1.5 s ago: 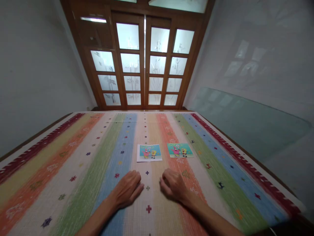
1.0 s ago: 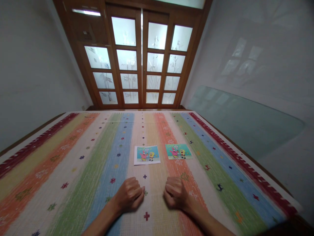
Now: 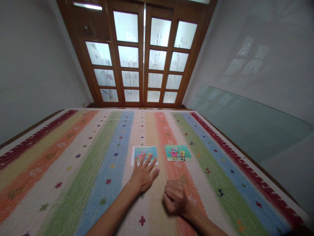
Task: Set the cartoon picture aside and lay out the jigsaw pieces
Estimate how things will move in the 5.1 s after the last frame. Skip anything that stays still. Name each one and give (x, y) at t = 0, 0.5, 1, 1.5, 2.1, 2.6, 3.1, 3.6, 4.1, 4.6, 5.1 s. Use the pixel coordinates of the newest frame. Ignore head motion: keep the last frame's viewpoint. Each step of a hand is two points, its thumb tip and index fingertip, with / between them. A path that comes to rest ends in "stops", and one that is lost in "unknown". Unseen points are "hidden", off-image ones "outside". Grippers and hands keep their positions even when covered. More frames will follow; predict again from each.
cartoon picture sheet: (144, 155) (132, 155) (80, 160) (67, 169) (63, 174) stops
jigsaw puzzle: (179, 153) (179, 153) (179, 153) (179, 153) (178, 152) (143, 165) (137, 171) (139, 170) (118, 152) (103, 147) (105, 152)
left hand: (158, 170)/(157, 159) (144, 167)/(144, 157) (92, 166)/(95, 158) (73, 184)/(82, 170) (102, 166)/(105, 155) (142, 167)/(144, 155) (125, 162)/(125, 153) (144, 176)/(144, 159) (121, 156)/(121, 146) (116, 148)/(109, 140) (117, 157)/(113, 146)
right hand: (167, 191)/(171, 204) (165, 193)/(173, 206) (165, 192)/(172, 205) (166, 192)/(173, 205) (177, 157)/(175, 148) (143, 168)/(139, 162) (164, 158)/(161, 160) (164, 161)/(161, 163) stops

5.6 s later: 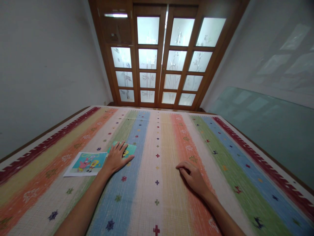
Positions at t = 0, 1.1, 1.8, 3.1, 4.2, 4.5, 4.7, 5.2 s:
jigsaw puzzle: (123, 149) (123, 152) (123, 153) (127, 155) (130, 154) (130, 156) stops
left hand: (132, 156)/(128, 145) (131, 153)/(127, 144) (133, 156)/(126, 145) (129, 152)/(127, 145) (128, 152)/(128, 145) (127, 152)/(126, 150) (126, 152)/(125, 152) (125, 150)/(125, 148)
right hand: (181, 168)/(177, 171) (181, 168)/(177, 171) (181, 168)/(177, 170) (134, 163)/(133, 148) (137, 154)/(134, 144) (138, 153)/(135, 146) (137, 152)/(135, 146) (127, 167)/(128, 151)

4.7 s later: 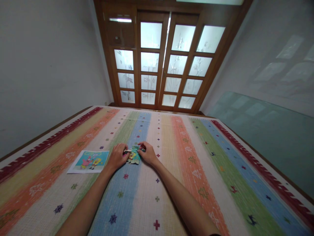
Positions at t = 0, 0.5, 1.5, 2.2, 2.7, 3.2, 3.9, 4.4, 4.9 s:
jigsaw puzzle: (132, 155) (130, 156) (132, 156) (130, 155) (129, 155) (129, 153) stops
left hand: (128, 151)/(127, 151) (127, 149)/(127, 147) (132, 153)/(130, 153) (130, 161)/(129, 150) (129, 161)/(128, 151) (129, 159)/(129, 152) (121, 148)/(123, 144) (121, 156)/(126, 148) (125, 157)/(129, 145)
right hand: (139, 151)/(137, 146) (129, 165)/(130, 150) (130, 168)/(131, 155) (131, 165)/(133, 153) (132, 166)/(132, 155) (135, 160)/(133, 154) (132, 153)/(128, 148) (126, 158)/(126, 152) (128, 156)/(126, 149)

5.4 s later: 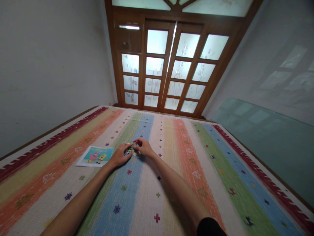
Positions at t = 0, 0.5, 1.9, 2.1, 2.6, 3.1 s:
left hand: (132, 153)/(134, 145) (131, 149)/(132, 149) (131, 148)/(130, 143) (130, 147)/(129, 143) (127, 146)/(129, 144) unknown
right hand: (134, 148)/(132, 144) (136, 146)/(134, 142) (133, 146)/(131, 143) (137, 143)/(133, 142) (135, 153)/(134, 147) (135, 143)/(133, 145)

